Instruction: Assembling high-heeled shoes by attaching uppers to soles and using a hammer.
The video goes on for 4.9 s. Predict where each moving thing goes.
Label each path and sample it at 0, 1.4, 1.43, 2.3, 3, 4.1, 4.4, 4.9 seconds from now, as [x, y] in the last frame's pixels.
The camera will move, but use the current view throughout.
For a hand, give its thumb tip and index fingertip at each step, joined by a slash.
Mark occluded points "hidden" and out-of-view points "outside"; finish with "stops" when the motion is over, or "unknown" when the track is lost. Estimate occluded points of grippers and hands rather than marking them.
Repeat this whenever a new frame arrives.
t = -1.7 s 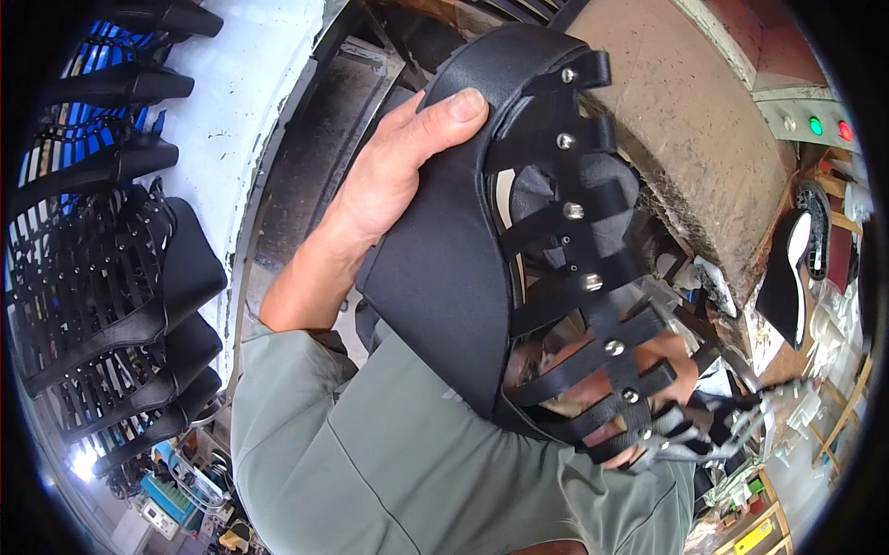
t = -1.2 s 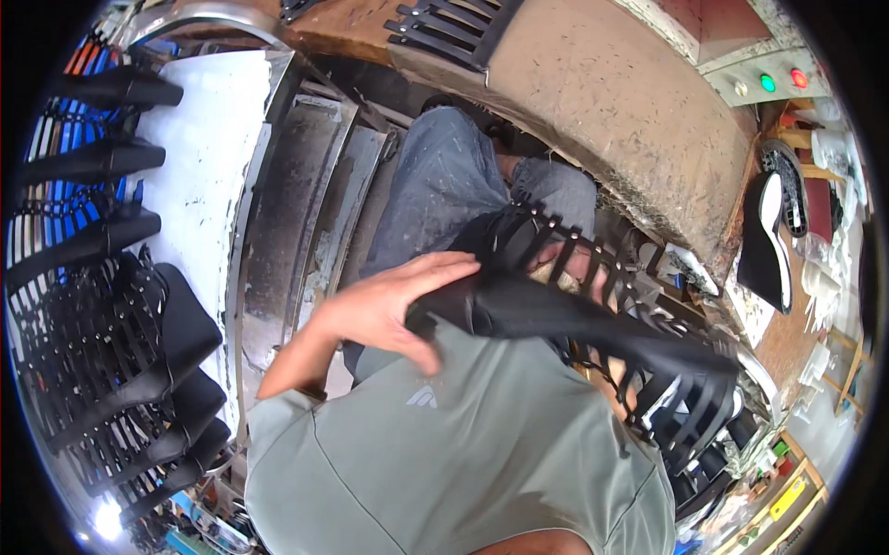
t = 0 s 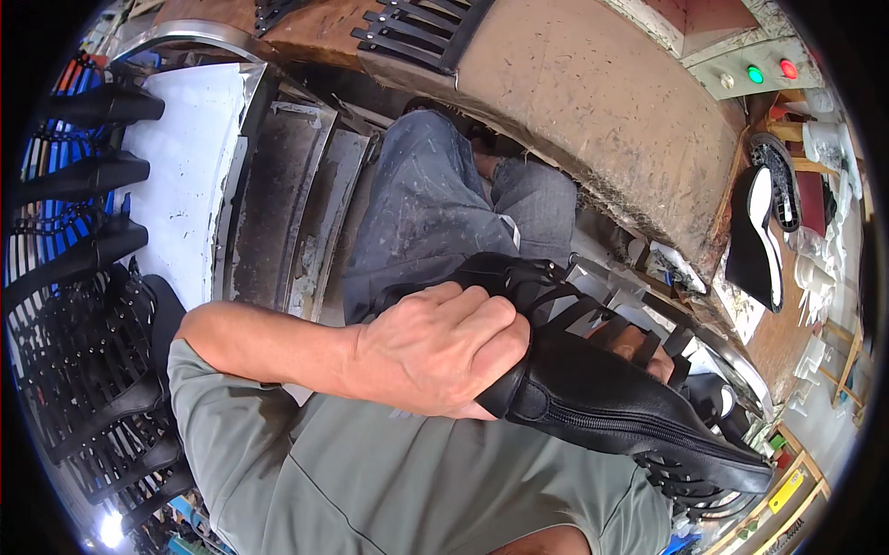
black gladiator wedge shoe: [583, 382] [579, 314] [584, 321] [532, 233] [503, 277] [548, 337] [505, 317] [483, 307]
wooden-handled hammer: hidden [605, 294] [610, 297] [584, 324] [583, 389] [586, 401] [593, 404] [581, 398]
left hand: [486, 392]/[508, 328] [501, 232]/[487, 208] [515, 241]/[493, 219] [483, 154]/[465, 191] [473, 137]/[491, 179] [437, 314]/[463, 233] [409, 301]/[435, 245] [389, 280]/[444, 256]
right hand: [615, 235]/[559, 228] [642, 283]/[599, 240] [656, 276]/[607, 230] [542, 337]/[533, 318] [549, 407]/[535, 362] [580, 425]/[550, 383] [619, 451]/[575, 455] [530, 400]/[522, 377]

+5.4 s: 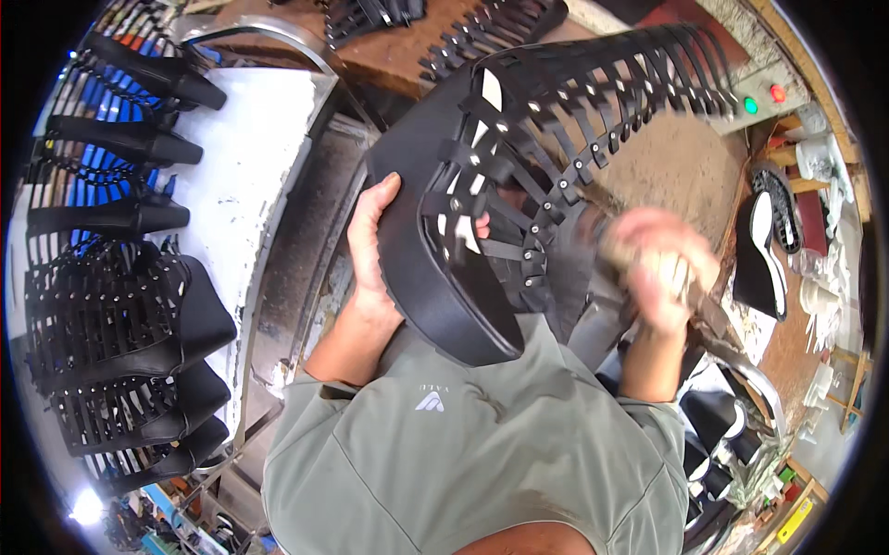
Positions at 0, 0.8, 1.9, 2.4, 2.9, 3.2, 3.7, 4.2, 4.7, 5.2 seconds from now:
black gladiator wedge shoe: [479, 180] [656, 197] [567, 297] [404, 95] [132, 211] [149, 198] stops
wooden-handled hammer: [646, 264] [671, 163] stops
black strappy shoe upper: hidden outside outside outside outside outside outside outside [632, 46] [688, 177]
left hand: [390, 176]/[470, 178] [433, 195]/[475, 166] [482, 244]/[476, 167] [467, 286]/[276, 199] [221, 210]/[181, 227] [295, 215]/[246, 223] outside outside [547, 32]/outside outside
right hand: [632, 256]/[632, 230] [680, 226]/[666, 184] [600, 372]/[646, 299] [406, 229]/[440, 125] [302, 258]/[285, 225] [432, 202]/[427, 180] [499, 189]/[497, 167] [529, 149]/[526, 127] [725, 91]/[729, 75] [745, 175]/[725, 159]

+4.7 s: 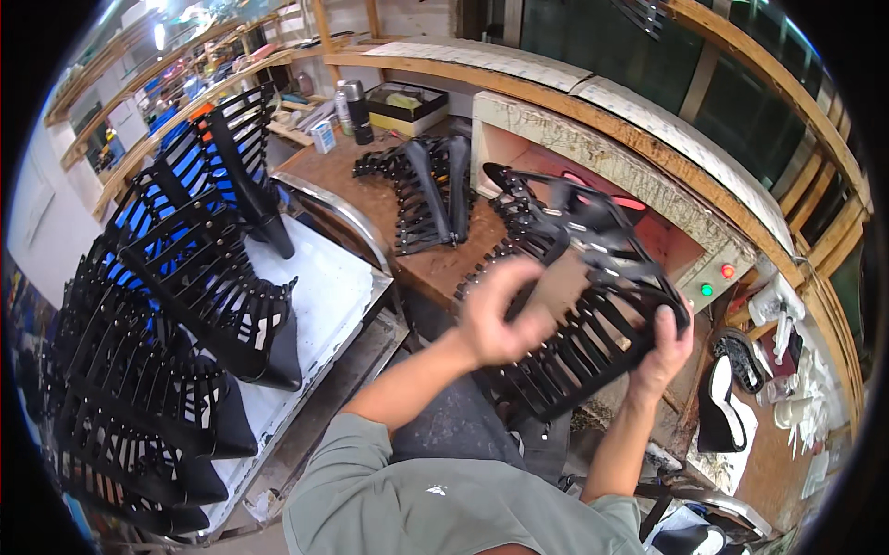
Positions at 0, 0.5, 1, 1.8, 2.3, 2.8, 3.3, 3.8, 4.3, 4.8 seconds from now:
black strappy shoe upper: [517, 229] [517, 229] [367, 259] [478, 417] [479, 412] [479, 415] [505, 390] [619, 423] [659, 454] [601, 460]
black strappy shoe upper: [590, 312] [640, 375] [576, 294] [531, 259] stops
black wedge sole with white top: [604, 198] [604, 198] [604, 198] [604, 198] [604, 198] [613, 225] [568, 337] [568, 337] [563, 336] [578, 330]
left hand: [543, 296]/[529, 248] [487, 156]/[485, 172] [246, 246]/[243, 207] [496, 370]/[504, 359] [487, 372]/[493, 356] [486, 391]/[498, 358] [502, 360]/[492, 314] outside [521, 291]/[495, 270] [587, 315]/[589, 282]
right hand: [660, 310]/[669, 290] [689, 355]/[674, 347] [616, 269]/[602, 265] [578, 232]/[596, 238] [644, 207]/[661, 200] [633, 226]/[643, 225] [598, 380]/[644, 358] [678, 351]/[665, 353] [661, 383]/[635, 387] [606, 405]/[608, 402]

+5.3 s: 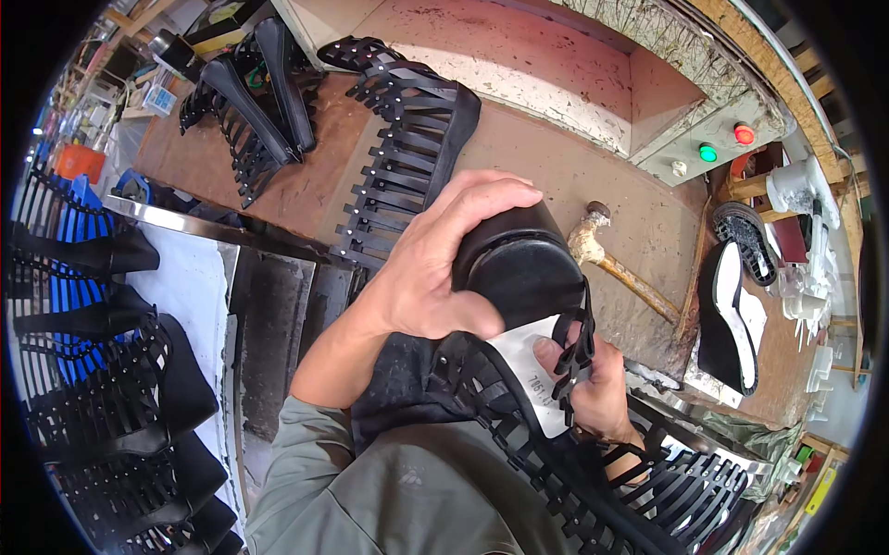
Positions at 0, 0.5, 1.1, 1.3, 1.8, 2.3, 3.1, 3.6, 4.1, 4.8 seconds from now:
black strappy shoe upper: [556, 402] [558, 403] [553, 404] [557, 409] [555, 412] [557, 424] [597, 415] [586, 416] [576, 462] [622, 383]
black wedge sole with white top: [511, 250] [514, 249] [510, 256] [504, 256] [501, 260] [500, 263] [546, 258] [548, 267] [511, 324] [508, 309]
left hand: [511, 339]/[531, 192] [528, 316]/[535, 199] [531, 299]/[543, 215] [531, 296]/[544, 221] [526, 305]/[536, 217] [559, 335]/[554, 234] [536, 353]/[573, 217] [545, 356]/[578, 240] [543, 388]/[559, 309] [460, 251]/[430, 202]
right hand: [536, 358]/[541, 345] [536, 357]/[541, 346] [535, 366]/[534, 350] [538, 364]/[533, 346] [524, 355]/[529, 339] [546, 367]/[539, 345] [569, 328]/[563, 315] [561, 339]/[555, 338] [528, 384]/[528, 356] [660, 376]/[628, 324]

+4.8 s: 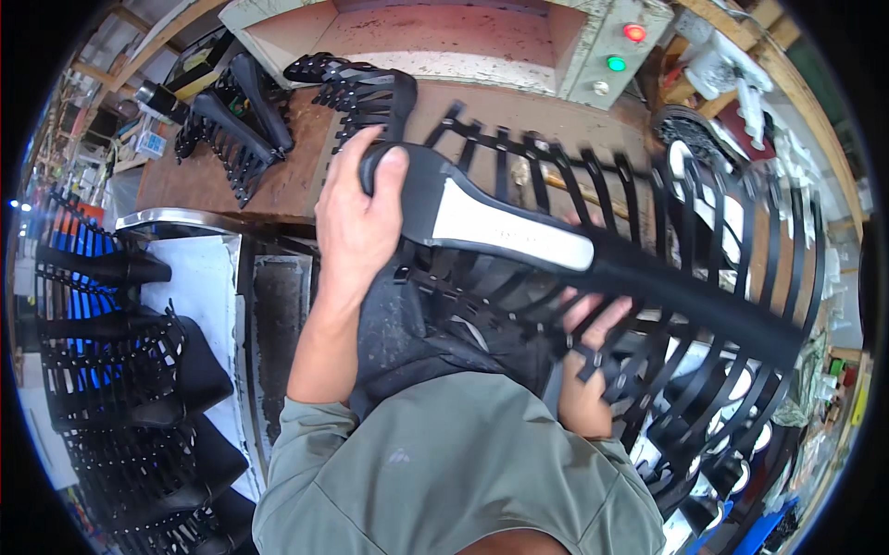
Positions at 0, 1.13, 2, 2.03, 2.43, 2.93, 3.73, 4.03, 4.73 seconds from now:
black strappy shoe upper: [590, 264] [451, 486] [462, 477] [462, 476] [462, 479] [475, 487] [539, 453] [536, 326] [519, 346]
black wedge sole with white top: [472, 229] [386, 378] [389, 405] [390, 405] [399, 404] [402, 407] [424, 391] [415, 373] [430, 386]
left hand: [399, 154]/[377, 134] [377, 409]/[403, 328] [382, 474]/[414, 369] [383, 476]/[415, 372] [389, 484]/[423, 379] [415, 506]/[429, 374] [464, 417]/[457, 347] [445, 270]/[448, 239] [457, 356]/[433, 276]
right hand: [642, 271]/[595, 229] [419, 454]/[396, 416] [443, 414]/[446, 389] [443, 416]/[446, 389] [446, 423]/[452, 393] [457, 425]/[457, 396] [487, 404]/[444, 366] [466, 323]/[464, 272] [475, 356]/[489, 331]

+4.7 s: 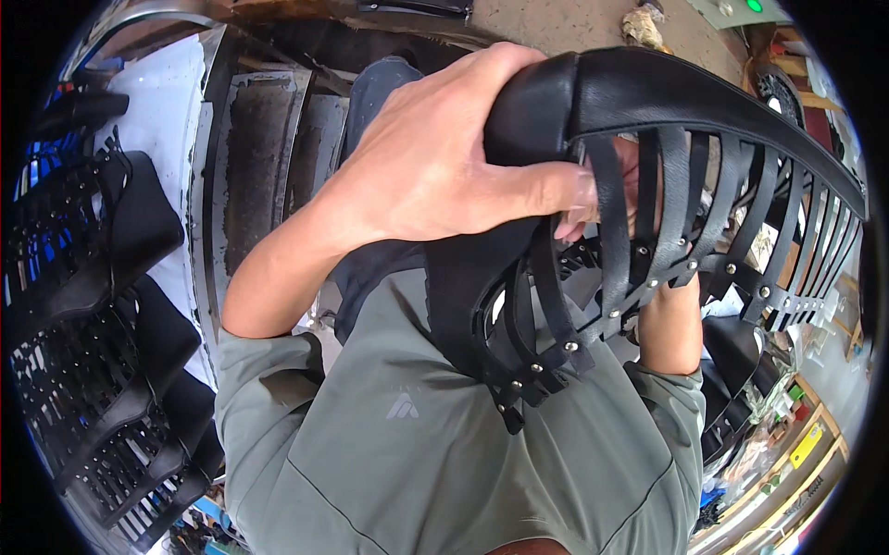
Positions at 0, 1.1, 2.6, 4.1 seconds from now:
black strappy shoe upper: [646, 208] [297, 119] [231, 363] [383, 296]
black wedge sole with white top: [493, 236] [509, 171] [507, 174] [493, 101]
left hand: [568, 195]/[541, 72] [443, 108]/[464, 41] [454, 153]/outside [459, 92]/outside
right hand: [573, 204]/[577, 178] [486, 199]/[502, 37] [464, 277]/[487, 54] [480, 179]/[536, 109]

